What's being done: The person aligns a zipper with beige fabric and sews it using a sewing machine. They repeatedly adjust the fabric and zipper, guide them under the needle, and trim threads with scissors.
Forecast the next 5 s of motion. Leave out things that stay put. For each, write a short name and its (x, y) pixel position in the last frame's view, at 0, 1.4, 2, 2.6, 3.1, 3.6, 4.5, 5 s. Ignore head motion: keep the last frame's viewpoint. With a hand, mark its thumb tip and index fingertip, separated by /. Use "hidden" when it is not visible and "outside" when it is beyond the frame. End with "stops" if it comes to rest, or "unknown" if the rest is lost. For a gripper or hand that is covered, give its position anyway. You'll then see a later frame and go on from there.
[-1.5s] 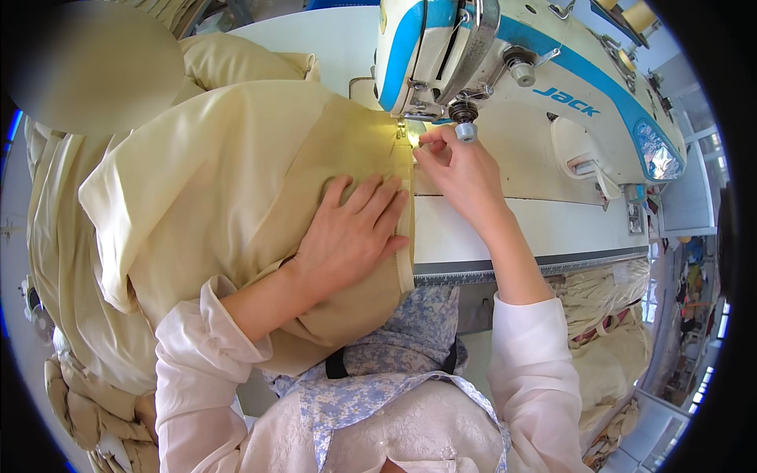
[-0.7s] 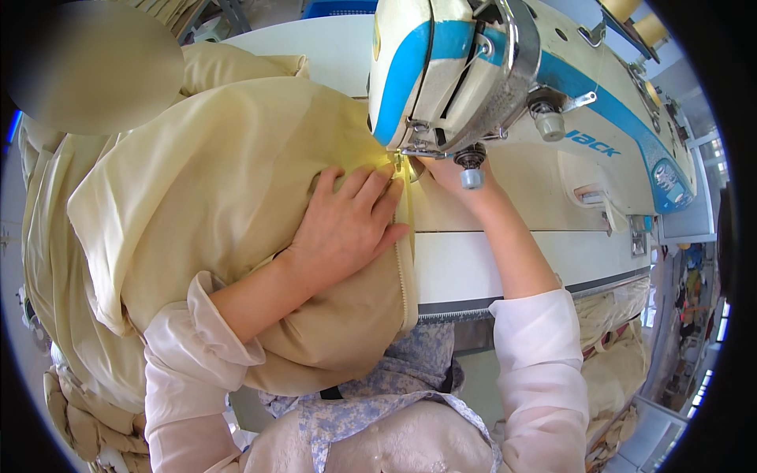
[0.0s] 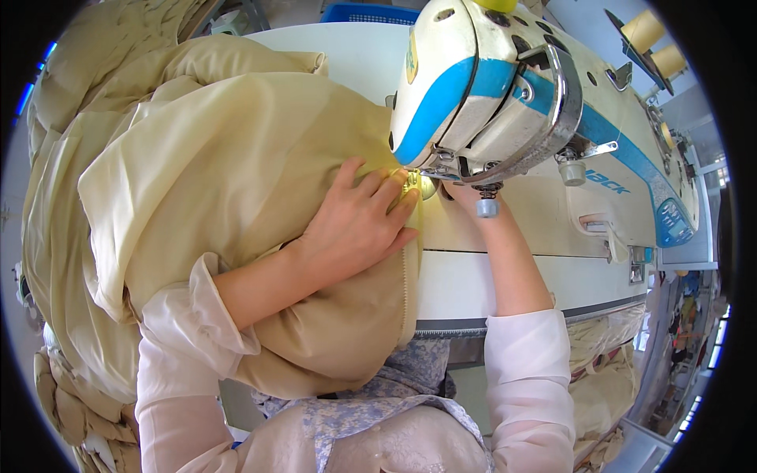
beige padded jacket: (242, 213) (219, 259) (189, 282) (203, 225) (235, 250) (247, 226) (248, 251) (258, 233)
beige zipper: (410, 260) (422, 256) (429, 327) (386, 314) (402, 342) (413, 313) (440, 327) (384, 282)
left hand: (405, 232)/(411, 193) (181, 352)/(195, 341) (84, 345)/(85, 334) (333, 227)/(353, 187) (386, 308)/(410, 284) (380, 287)/(404, 266) (386, 284)/(418, 258) (370, 250)/(399, 222)
right hand: (432, 158)/(435, 143) (404, 352)/(401, 330) (349, 393)/(347, 378) (337, 389)/(342, 399) (381, 405)/(371, 399) (372, 367)/(391, 358) (424, 362)/(423, 345) (420, 324)/(421, 305)

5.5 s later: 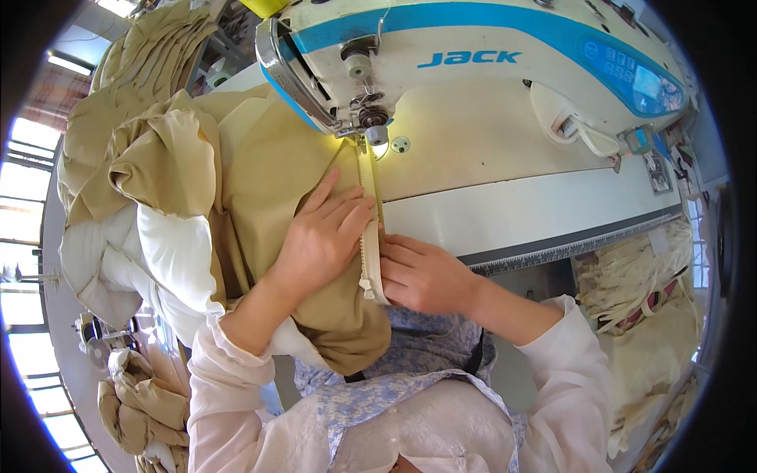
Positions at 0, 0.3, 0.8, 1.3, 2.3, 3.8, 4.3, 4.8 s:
beige padded jacket: (242, 213) (241, 217) (243, 216) (244, 215) (250, 207) (224, 201) (235, 236) (226, 235)
beige zipper: (371, 242) (373, 240) (377, 235) (382, 238) (377, 248) (388, 233) (388, 233) (401, 234)
left hand: (366, 222)/(365, 215) (371, 228)/(367, 216) (368, 233)/(369, 217) (371, 230)/(368, 215) (357, 249)/(365, 226) (319, 179)/(326, 167) (287, 192)/(296, 159) (334, 212)/(346, 182)
right hand: (387, 282)/(377, 272) (391, 287)/(384, 278) (394, 284)/(381, 273) (396, 291)/(387, 281) (390, 293)/(381, 281) (387, 245)/(378, 207) (332, 379)/(333, 371) (403, 243)/(423, 226)

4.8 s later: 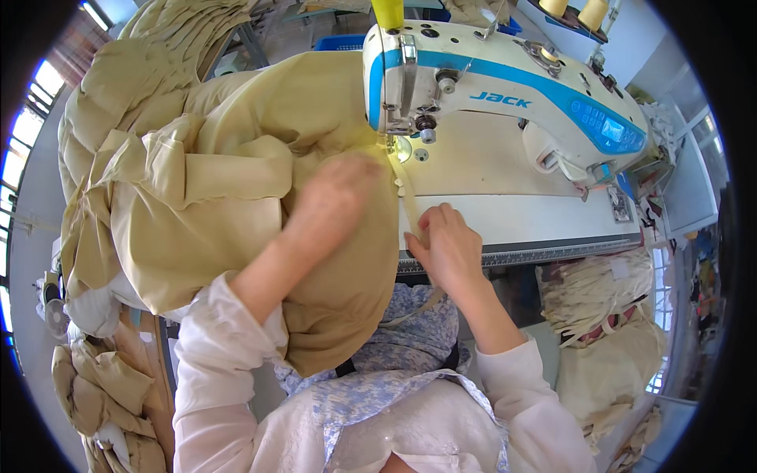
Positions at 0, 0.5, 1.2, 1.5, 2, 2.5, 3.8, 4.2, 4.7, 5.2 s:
beige padded jacket: (248, 201) (244, 202) (245, 202) (244, 201) (246, 203) (246, 198) (249, 193) (250, 209) (275, 193) (281, 183)
beige zipper: (414, 225) (432, 230) (395, 213) (394, 205) (396, 209) (395, 208) (405, 255) (387, 277) (396, 236) (405, 224)
left hand: (355, 200)/(372, 176) (401, 186)/(399, 181) (376, 172)/(375, 169) (375, 142)/(371, 137) (377, 197)/(376, 191) (381, 152)/(372, 152) (362, 178)/(369, 148) (365, 235)/(386, 209) (375, 201)/(387, 190) (382, 226)/(387, 220)
right hand: (412, 234)/(431, 222) (421, 199)/(415, 209) (394, 244)/(395, 211) (396, 247)/(397, 216) (398, 243)/(397, 211) (397, 251)/(401, 217) (408, 287)/(399, 274) (391, 346)/(373, 335) (392, 290)/(384, 277) (395, 295)/(384, 286)

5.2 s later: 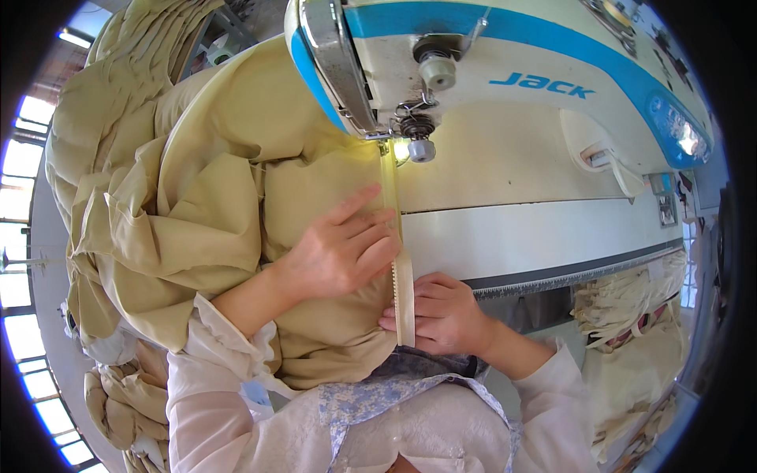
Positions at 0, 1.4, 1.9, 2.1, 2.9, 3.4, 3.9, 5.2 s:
beige padded jacket: (248, 213) (251, 200) (238, 192) (235, 186) (165, 219) (218, 236) (226, 237) (242, 220)
beige zipper: (401, 260) (394, 246) (391, 240) (392, 236) (338, 356) (338, 356) (338, 356) (406, 275)
left hand: (379, 249)/(382, 245) (369, 257)/(378, 243) (373, 228)/(378, 217) (378, 200)/(380, 189) (273, 308)/(284, 291) (300, 416)/(313, 396) (316, 248)/(301, 208) (375, 269)/(394, 256)
right hand: (398, 328)/(383, 322) (396, 301)/(393, 293) (392, 272)/(385, 264) (393, 242)/(385, 236) (183, 333)/(173, 321) (341, 371)/(328, 366) (426, 318)/(433, 300) (400, 316)/(386, 311)

